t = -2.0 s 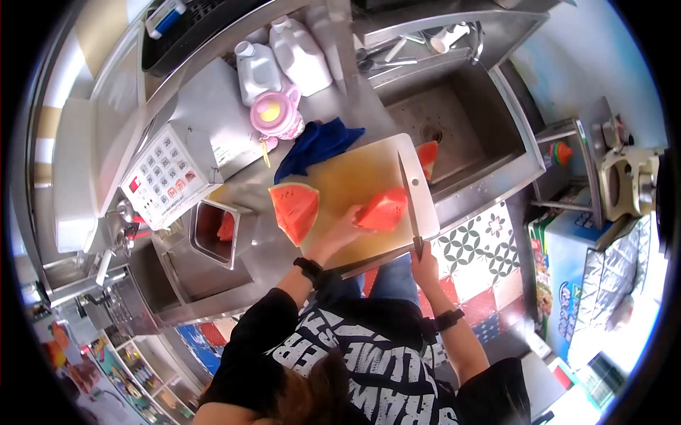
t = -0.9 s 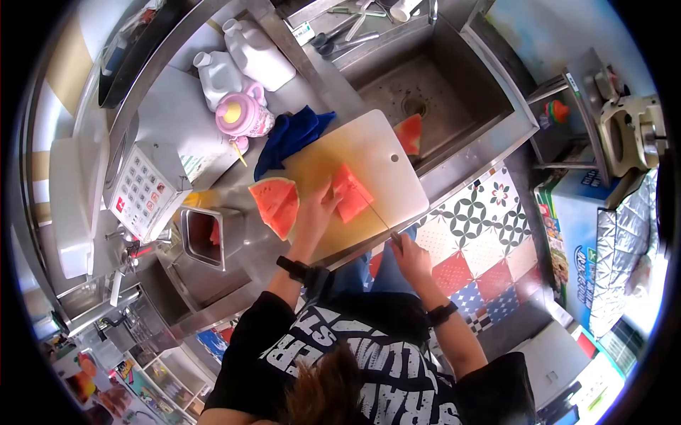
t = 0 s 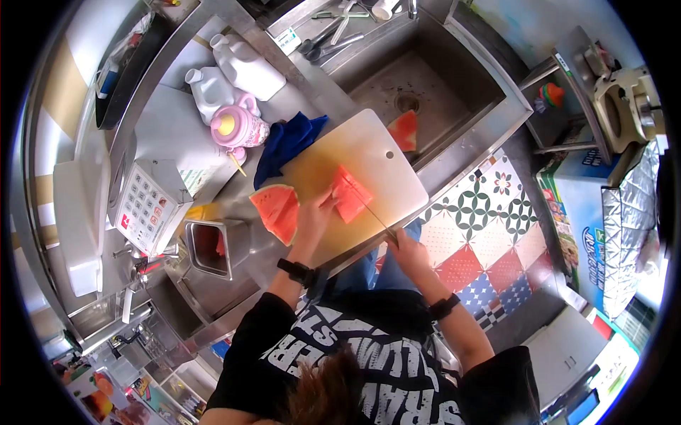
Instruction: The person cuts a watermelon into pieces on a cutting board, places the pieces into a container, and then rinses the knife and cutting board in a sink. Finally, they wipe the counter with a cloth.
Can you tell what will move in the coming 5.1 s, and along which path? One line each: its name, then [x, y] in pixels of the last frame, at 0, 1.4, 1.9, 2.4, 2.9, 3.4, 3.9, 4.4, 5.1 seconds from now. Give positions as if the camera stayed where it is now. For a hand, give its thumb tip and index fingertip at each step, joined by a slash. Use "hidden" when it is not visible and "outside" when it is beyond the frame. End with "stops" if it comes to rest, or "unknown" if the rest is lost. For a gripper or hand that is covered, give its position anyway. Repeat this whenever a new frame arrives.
large kitchen knife: [373, 214] [366, 225] [366, 219] [361, 228] [359, 216] [415, 152] [378, 167] [368, 209] [363, 156]
peeled watermelon chunk: [350, 193] [351, 194] [350, 195] [350, 195] [350, 193] [345, 192] [343, 192] [324, 223] [329, 202]
left hand: [338, 199]/[331, 187] [337, 207]/[329, 206] [338, 208]/[331, 208] [339, 214]/[332, 211] [339, 215]/[332, 214] [363, 204]/[327, 193] [356, 185]/[322, 199] [333, 222]/[297, 237] [333, 245]/[301, 235]
right hand: [386, 240]/[397, 236] [376, 251]/[387, 247] [377, 248]/[388, 244] [370, 253]/[381, 249] [380, 252]/[386, 251] [459, 157]/[464, 153] [412, 157]/[416, 150] [403, 191]/[408, 182] [413, 151]/[419, 143]

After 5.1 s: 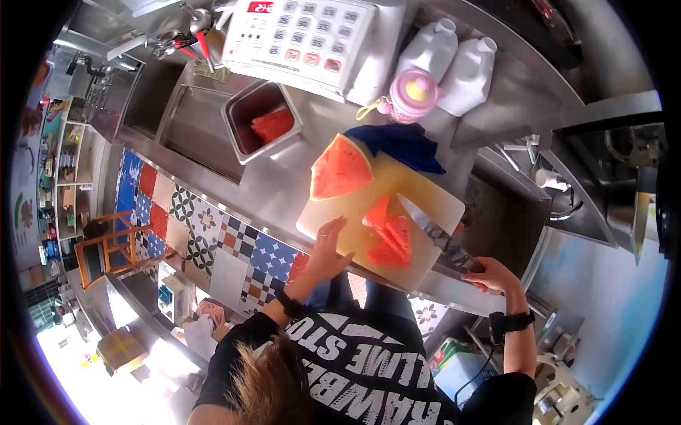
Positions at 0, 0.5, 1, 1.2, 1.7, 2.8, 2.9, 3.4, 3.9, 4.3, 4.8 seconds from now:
large kitchen knife: [438, 236] [457, 265] [453, 266] [452, 266] [451, 269] [452, 270] [451, 270] [450, 265] [452, 260] stops
peeled watermelon chunk: [388, 228] [402, 236] [417, 238] [422, 244] [417, 243] [416, 237] [415, 236] [406, 229] stops
left hand: [349, 251]/[343, 219] [378, 226]/[386, 212] [402, 230]/[416, 222] [410, 251]/[429, 237] [413, 258]/[434, 234] [415, 253]/[440, 234] [411, 252]/[438, 232] [393, 253]/[398, 219] [382, 269]/[394, 247] [383, 268]/[396, 247] [378, 269]/[389, 248]
right hand: [464, 277]/[470, 276] [470, 303]/[473, 302] [462, 302]/[464, 302] [461, 303]/[464, 303] [461, 304]/[463, 305] [459, 305]/[462, 304] [459, 304]/[462, 303] [459, 302]/[461, 301] [462, 295]/[465, 294] stops

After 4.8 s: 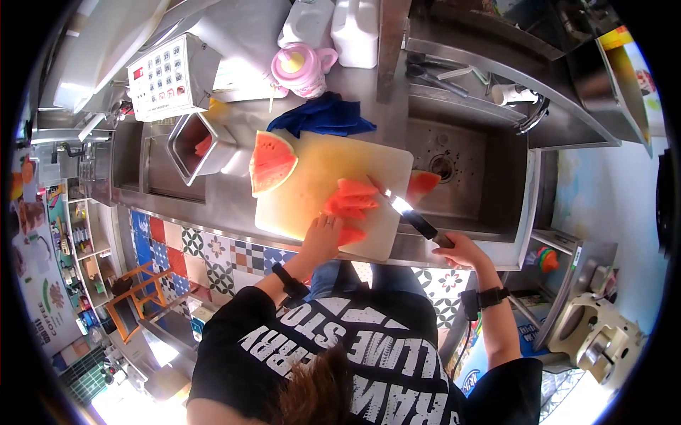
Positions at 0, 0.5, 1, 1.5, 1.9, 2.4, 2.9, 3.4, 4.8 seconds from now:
large kitchen knife: [412, 215] [408, 211] [392, 200] [391, 232] [405, 221] [424, 241] [420, 233] [397, 216] [372, 243]
bunch of watermelon slices: [349, 232] [347, 240] [173, 195] [211, 149] [203, 145] stops
left hand: [335, 245]/[337, 221] [345, 251]/[338, 235] [168, 202]/[168, 191] [206, 151]/[205, 146] [207, 160]/[203, 146] [357, 222]/[372, 194] [357, 204]/[370, 179] [356, 188]/[360, 170] [341, 207]/[342, 186]
right hand: [435, 252]/[441, 249] [430, 251]/[436, 248] [407, 249]/[415, 251] [391, 286]/[399, 290] [414, 269]/[421, 271] [438, 283]/[444, 280] [433, 274]/[437, 272] [402, 254]/[406, 254] [381, 284]/[388, 285]

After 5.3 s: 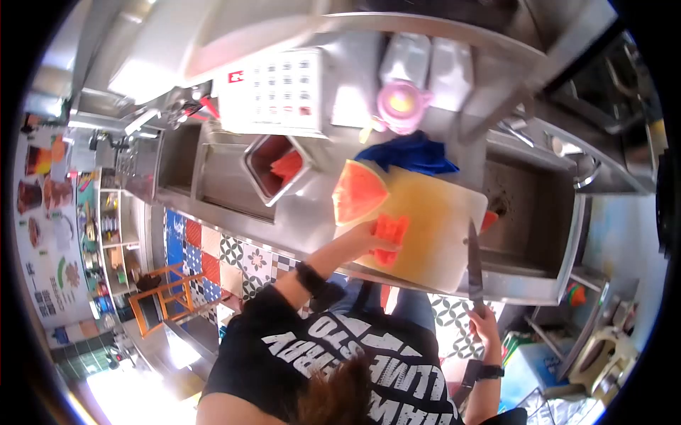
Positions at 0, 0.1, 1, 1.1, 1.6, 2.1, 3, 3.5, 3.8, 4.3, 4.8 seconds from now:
large kitchen knife: [475, 269] [477, 268] [435, 267] [442, 260] [473, 259] [476, 252] [467, 255] [448, 240] [452, 239] [472, 259] [497, 253]
peeled watermelon chunk: [388, 238] [345, 223] [286, 164] stops
large watermelon wedge: [359, 192] [359, 192] [361, 191] [364, 192] [422, 222] [438, 225] [436, 227] [432, 221] [435, 221] [441, 226] [443, 226]
left hand: [394, 247]/[395, 231] [351, 235]/[356, 218] [348, 218]/[339, 173] [354, 216]/[343, 169] [410, 243]/[426, 202] [437, 239]/[447, 211] [449, 238]/[447, 214] [444, 232]/[439, 208] [447, 233]/[442, 206] [438, 238]/[459, 212] [449, 250]/[442, 210]
right hand: [467, 312]/[471, 314] [470, 310]/[474, 313] [424, 310]/[429, 310] [429, 306]/[435, 305] [462, 303]/[465, 301] [470, 287]/[462, 295] [463, 286]/[456, 296] [442, 263]/[439, 272] [447, 264]/[441, 274] [473, 289]/[467, 304] [495, 290]/[489, 304]

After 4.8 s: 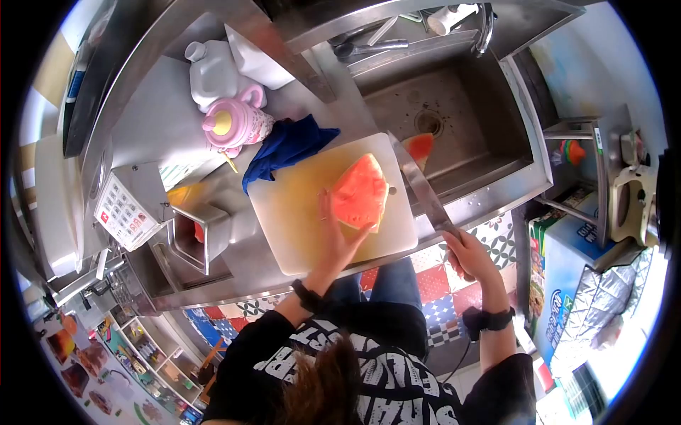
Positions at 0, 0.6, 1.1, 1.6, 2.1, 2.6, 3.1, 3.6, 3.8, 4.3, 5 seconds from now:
large kitchen knife: [425, 191] [411, 185] [413, 193] [409, 195] [393, 203] [378, 207] [375, 206] [422, 179] [407, 189] [396, 198] [404, 189]
left hand: [366, 222]/[329, 189] [359, 207]/[344, 173] [361, 207]/[345, 173] [365, 207]/[346, 174] [365, 202]/[340, 174] [363, 197]/[331, 174] [359, 197]/[323, 179] [340, 210]/[331, 173] [360, 227]/[346, 187] [356, 216]/[344, 182] [354, 215]/[343, 182]
right hand: [446, 235]/[450, 250] [437, 220]/[442, 237] [434, 227]/[440, 242] [429, 228]/[434, 242] [403, 236]/[410, 246] [382, 235]/[385, 249] [378, 232]/[382, 246] [437, 224]/[437, 237] [426, 229]/[426, 240] [415, 237]/[417, 248] [424, 230]/[427, 239]

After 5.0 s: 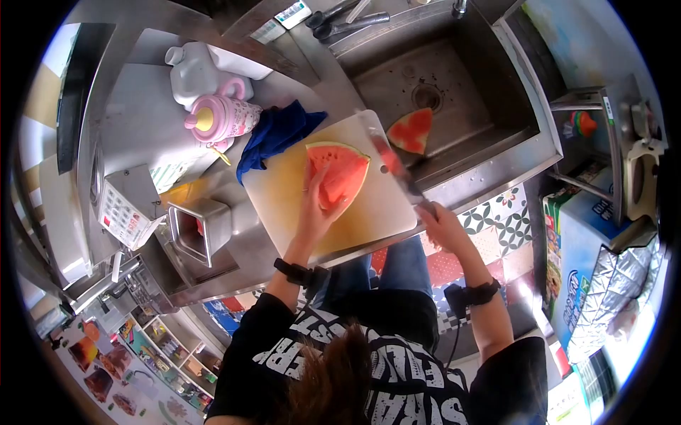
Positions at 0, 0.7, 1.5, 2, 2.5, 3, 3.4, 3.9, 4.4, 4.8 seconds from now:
large kitchen knife: [395, 167] [386, 186] [429, 167] [428, 171] [387, 181] [391, 183] [374, 191] [356, 191] [352, 180] [364, 178]
large watermelon wedge: [338, 174] [336, 177] [325, 175] [321, 175] [335, 175] [336, 174] [334, 175] [329, 175] [308, 180] [285, 184]
left hand: [343, 198]/[327, 165] [336, 195]/[323, 163] [315, 181]/[307, 154] [308, 178]/[301, 154] [329, 193]/[320, 163] [333, 196]/[324, 166] [332, 195]/[320, 166] [329, 188]/[313, 162] [297, 187]/[290, 165] [254, 187]/[275, 174]
right hand: [418, 210]/[424, 220] [416, 222]/[425, 229] [435, 207]/[440, 211] [436, 209]/[443, 214] [419, 229]/[425, 240] [419, 227]/[426, 237] [389, 224]/[397, 234] [364, 216]/[372, 226] [371, 211]/[379, 223] [390, 218]/[404, 227]

